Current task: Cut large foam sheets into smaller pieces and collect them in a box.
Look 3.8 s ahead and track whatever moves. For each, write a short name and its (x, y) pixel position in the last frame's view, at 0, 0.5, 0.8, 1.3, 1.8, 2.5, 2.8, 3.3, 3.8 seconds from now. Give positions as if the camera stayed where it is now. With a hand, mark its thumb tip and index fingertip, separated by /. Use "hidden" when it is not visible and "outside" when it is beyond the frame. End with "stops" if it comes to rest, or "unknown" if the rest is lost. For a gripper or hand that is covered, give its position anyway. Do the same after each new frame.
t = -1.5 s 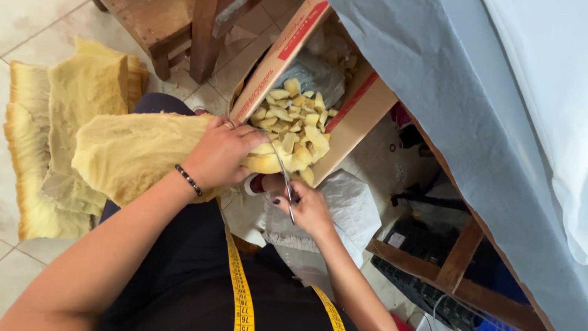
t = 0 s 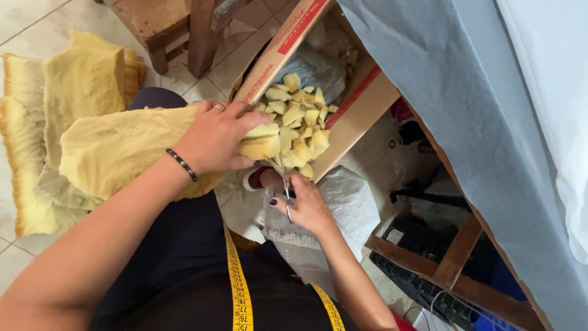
yellow foam sheet: (161, 152) (156, 134) (172, 131) (203, 168) (194, 163) stops
metal scissors: (286, 184) (289, 174) (285, 180) (321, 177) (304, 189) (303, 186) (303, 177) (311, 175) (305, 191)
left hand: (251, 165)/(263, 122) (230, 193)/(248, 152) (209, 174)/(220, 161) (271, 176)/(270, 149) (275, 167)/(277, 150) (277, 167)/(279, 154) (276, 156)/(275, 142) (276, 157)/(272, 143) (275, 156)/(276, 138)
right hand: (270, 202)/(286, 189) (272, 198)/(291, 174) (262, 205)/(285, 159) (301, 193)/(299, 188) (291, 214)/(306, 193) (289, 203)/(304, 197) (294, 197)/(305, 204) (306, 197)/(310, 204) (295, 216)/(311, 206)

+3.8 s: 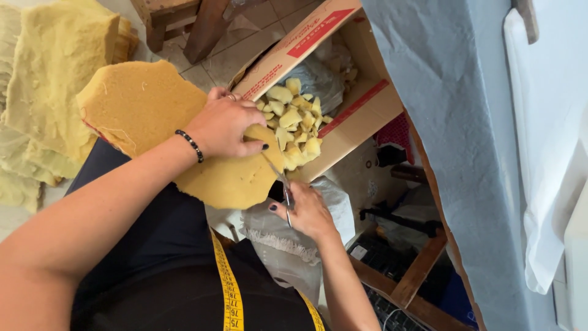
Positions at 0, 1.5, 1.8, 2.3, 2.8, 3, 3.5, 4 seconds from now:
yellow foam sheet: (180, 136) (190, 129) (194, 131) (206, 127) (223, 126) (214, 133) (242, 138) (329, 175)
metal scissors: (284, 186) (269, 173) (273, 167) (269, 165) (293, 169) (307, 168) (335, 174) (290, 226)
left hand: (262, 145)/(266, 129) (257, 136)/(258, 114) (254, 146)/(259, 126) (255, 130)/(255, 110) (272, 130)/(281, 101) (269, 213)/(316, 135) (139, 145)/(35, 41) (284, 174)/(299, 136)
right hand: (271, 208)/(287, 201) (254, 193)/(257, 202) (264, 180)/(262, 186) (258, 185)/(261, 193) (256, 184)/(259, 168) (270, 185)/(265, 171) (326, 199)/(302, 179) (293, 203)/(273, 205)

